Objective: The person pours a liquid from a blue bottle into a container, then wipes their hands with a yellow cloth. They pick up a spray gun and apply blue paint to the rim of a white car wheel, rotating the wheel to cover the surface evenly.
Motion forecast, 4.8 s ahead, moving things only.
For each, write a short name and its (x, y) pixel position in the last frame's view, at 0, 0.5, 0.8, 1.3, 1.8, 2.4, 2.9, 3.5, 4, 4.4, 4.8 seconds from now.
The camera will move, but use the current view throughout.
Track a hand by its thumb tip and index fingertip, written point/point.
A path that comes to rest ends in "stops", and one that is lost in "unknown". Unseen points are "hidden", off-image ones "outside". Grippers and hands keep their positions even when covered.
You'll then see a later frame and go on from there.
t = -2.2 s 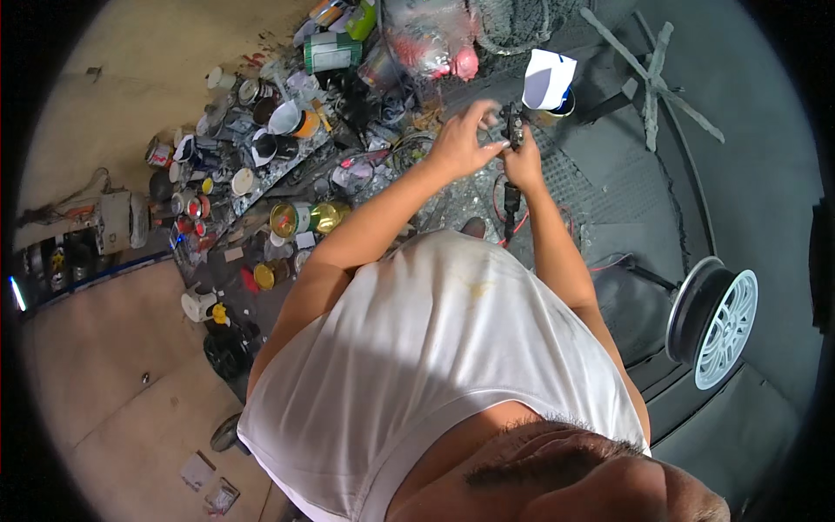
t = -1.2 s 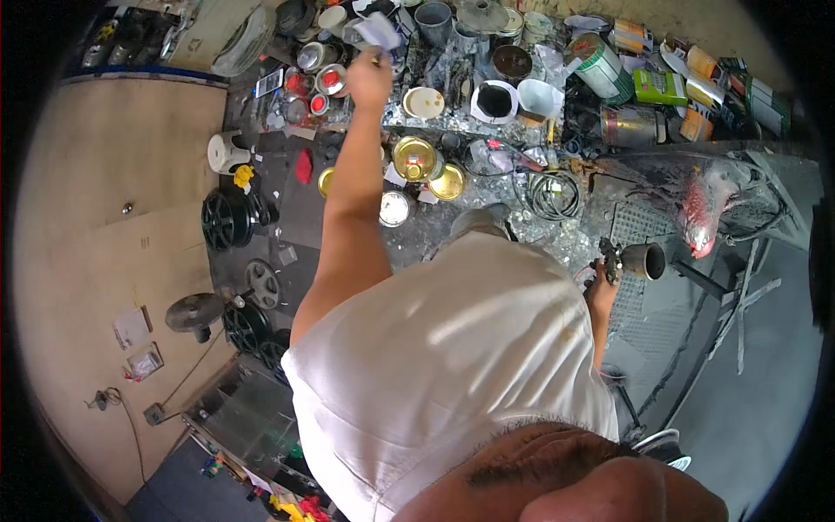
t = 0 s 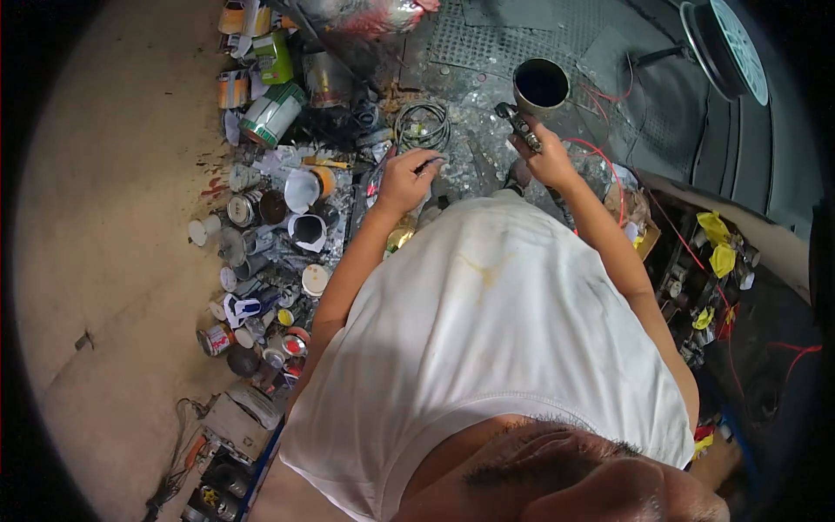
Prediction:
metal spray gun with paint cup: (527, 114) (585, 38) (608, 19) (612, 31) (765, 116) (754, 70) hidden hidden (778, 106) (762, 124) (754, 147)
left hand: (440, 164)/(442, 157) (542, 150)/(538, 140) (557, 145)/(553, 135) (560, 81)/(560, 75) (593, 25)/(593, 28) (703, 16)/(702, 18) (754, 97)/(755, 104) (753, 88)/(753, 91) (749, 97)/(747, 101) (734, 115)/(732, 119) (693, 88)/(691, 93)
right hand: (514, 139)/(520, 113) (570, 63)/(564, 55) (595, 42)/(585, 32) (606, 49)/(597, 46) (752, 102)/(753, 105) (749, 67)/(746, 64) unknown

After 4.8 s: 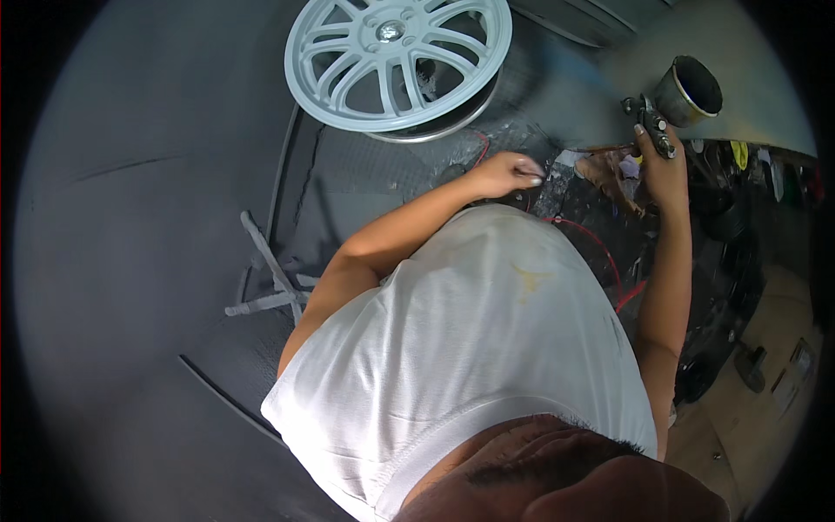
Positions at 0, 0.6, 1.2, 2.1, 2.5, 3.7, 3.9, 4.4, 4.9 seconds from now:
metal spray gun with paint cup: (663, 115) (634, 92) (631, 65) (654, 134) (659, 152) (659, 149) (656, 142) stops
white car wheel: (395, 46) (403, 39) (402, 37) (432, 63) (442, 70) (451, 81) (447, 80) (444, 71) (438, 72)
left hand: (538, 181)/(541, 174) (464, 132)/(466, 133) (462, 132)/(466, 133) (421, 159)/(423, 159) (384, 154)/(391, 154) (418, 171)/(432, 171) (421, 171)/(432, 170) (364, 138)/(376, 131) (411, 164)/(420, 165)
right hand: (639, 129)/(643, 119) (617, 115)/(611, 100) (612, 88)/(610, 73) (635, 155)/(633, 142) (643, 172)/(641, 157) (640, 165)/(637, 143) (637, 160)/(634, 135) (638, 160)/(635, 136) (640, 152)/(631, 130)

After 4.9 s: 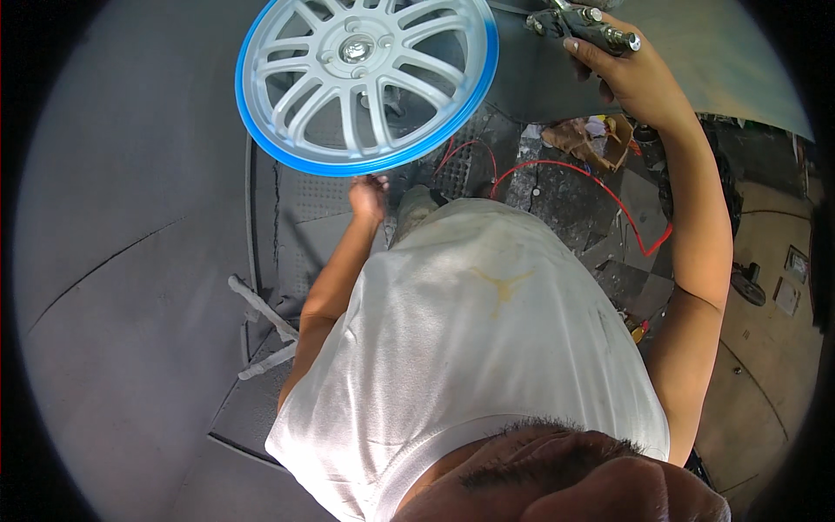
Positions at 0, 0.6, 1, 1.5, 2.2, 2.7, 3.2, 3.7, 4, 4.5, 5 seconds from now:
metal spray gun with paint cup: (584, 23) (591, 15) (587, 18) (583, 16) (588, 14) (607, 18) (609, 112) (589, 154) (591, 161) (321, 122) (241, 68)
white car wheel: (361, 60) (364, 59) (365, 62) (361, 63) (359, 63) (363, 69) (386, 81) (426, 87) (426, 87) (327, 82) (325, 84)
left hand: (360, 166)/(370, 164) (322, 162)/(333, 154) (370, 167)/(380, 166) (291, 149)/(296, 141) (325, 163)/(344, 156) (318, 169)/(329, 159) (331, 174)/(346, 164) (439, 207)/(441, 207) (415, 197)/(424, 198) (353, 168)/(363, 170) (320, 140)/(334, 135)
right hand: (575, 41)/(558, 26) (568, 27)/(552, 16) (576, 29)/(557, 14) (567, 24)/(549, 10) (561, 17)/(546, 6) (569, 17)/(554, 6) (586, 130)/(588, 112) (574, 180)/(568, 153) (588, 210)/(552, 159) (337, 216)/(328, 145) (251, 111)/(244, 81)

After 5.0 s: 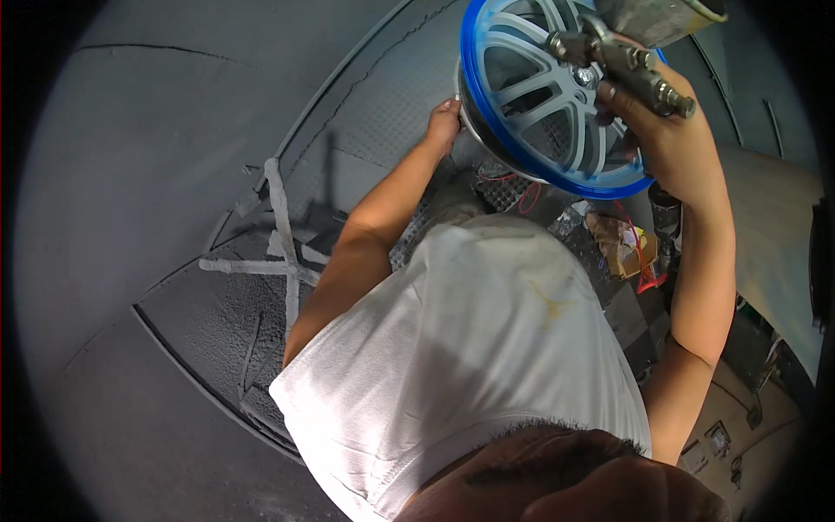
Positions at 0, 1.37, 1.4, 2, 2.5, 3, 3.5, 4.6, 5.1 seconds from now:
metal spray gun with paint cup: (624, 55) (597, 54) (599, 52) (586, 71) (591, 54) (589, 114) (581, 87) (578, 79) (570, 61)
left hand: (457, 97)/(470, 102) (474, 138)/(473, 138) (475, 140)/(474, 139) (479, 145)/(480, 144) (476, 140)/(478, 135) (473, 139)/(471, 138) (468, 132)/(474, 127) (462, 123)/(466, 118) (489, 171)/(494, 170)
right hand: (605, 88)/(594, 51) (580, 96)/(572, 53) (582, 89)/(574, 45) (569, 112)/(564, 74) (572, 87)/(564, 43) (577, 162)/(570, 112) (568, 135)/(563, 90) (562, 121)/(558, 81) (556, 102)/(549, 67)

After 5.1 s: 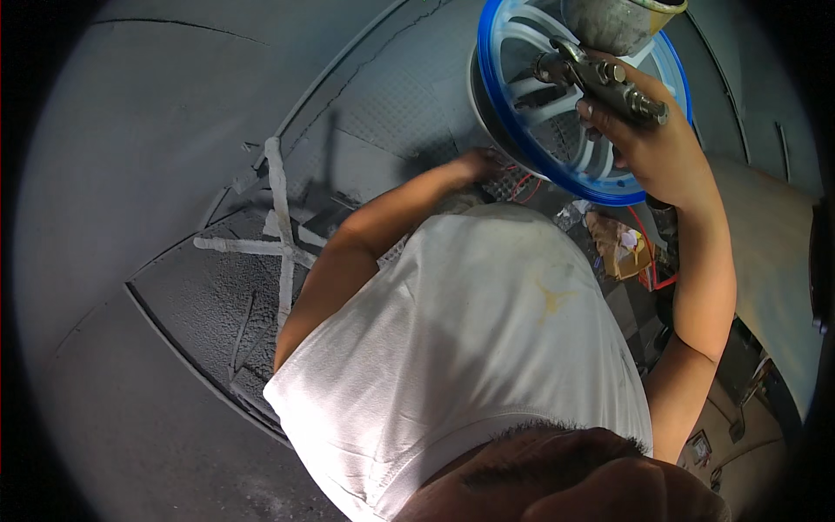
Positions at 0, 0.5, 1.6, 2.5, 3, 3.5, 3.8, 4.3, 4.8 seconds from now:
metal spray gun with paint cup: (603, 68) (600, 46) (715, 242) (686, 262) (685, 267) (684, 271) (686, 269) (690, 278) (695, 282)
white car wheel: (579, 91) (578, 93) (596, 89) (568, 112) (598, 155) (563, 118) stops
left hand: (496, 162)/(500, 161) (479, 114)/(484, 117) (510, 159)/(512, 161) (447, 119)/(450, 122) (483, 169)/(490, 178) (446, 96)/(450, 95) (451, 94)/(457, 92) (443, 104)/(448, 102) (451, 99)/(457, 97)
right hand: (585, 107)/(579, 69) (579, 74)/(571, 38) (698, 245)/(704, 234) (671, 267)/(682, 249) (671, 270)/(680, 255) (672, 276)/(672, 270) (674, 274)/(675, 266) (679, 276)/(680, 264) (684, 272)/(686, 261)

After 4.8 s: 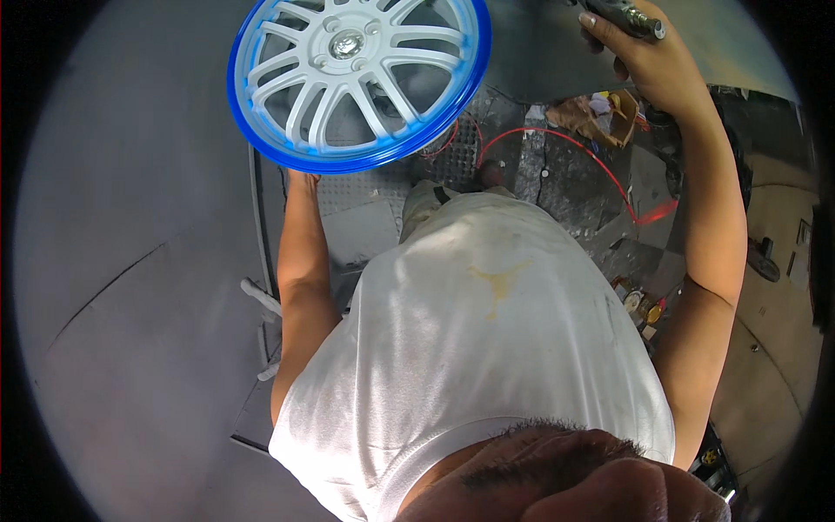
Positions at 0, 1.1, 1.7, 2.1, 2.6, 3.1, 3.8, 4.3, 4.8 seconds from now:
metal spray gun with paint cup: (620, 13) (574, 79) (536, 98) (550, 77) (584, 99) (582, 65) (607, 26) (594, 39) (605, 12)
white car wheel: (354, 57) (336, 72) (337, 79) (337, 79) (343, 69) (337, 57) stops
left hand: (298, 131)/(304, 124) (389, 159)/(396, 158) (441, 183)/(441, 180) (449, 178)/(450, 175) (414, 141)/(413, 144) (405, 150)/(407, 147) (307, 148)/(321, 141) (313, 145)/(330, 138) (279, 131)/(292, 117)
right hand: (586, 17)/(576, 6) (572, 129)/(553, 84) (546, 165)/(520, 107) (559, 154)/(524, 93) (578, 172)/(550, 106) (573, 105)/(563, 65) (591, 60)/(580, 33) (586, 75)/(575, 41) (601, 44)/(595, 33)

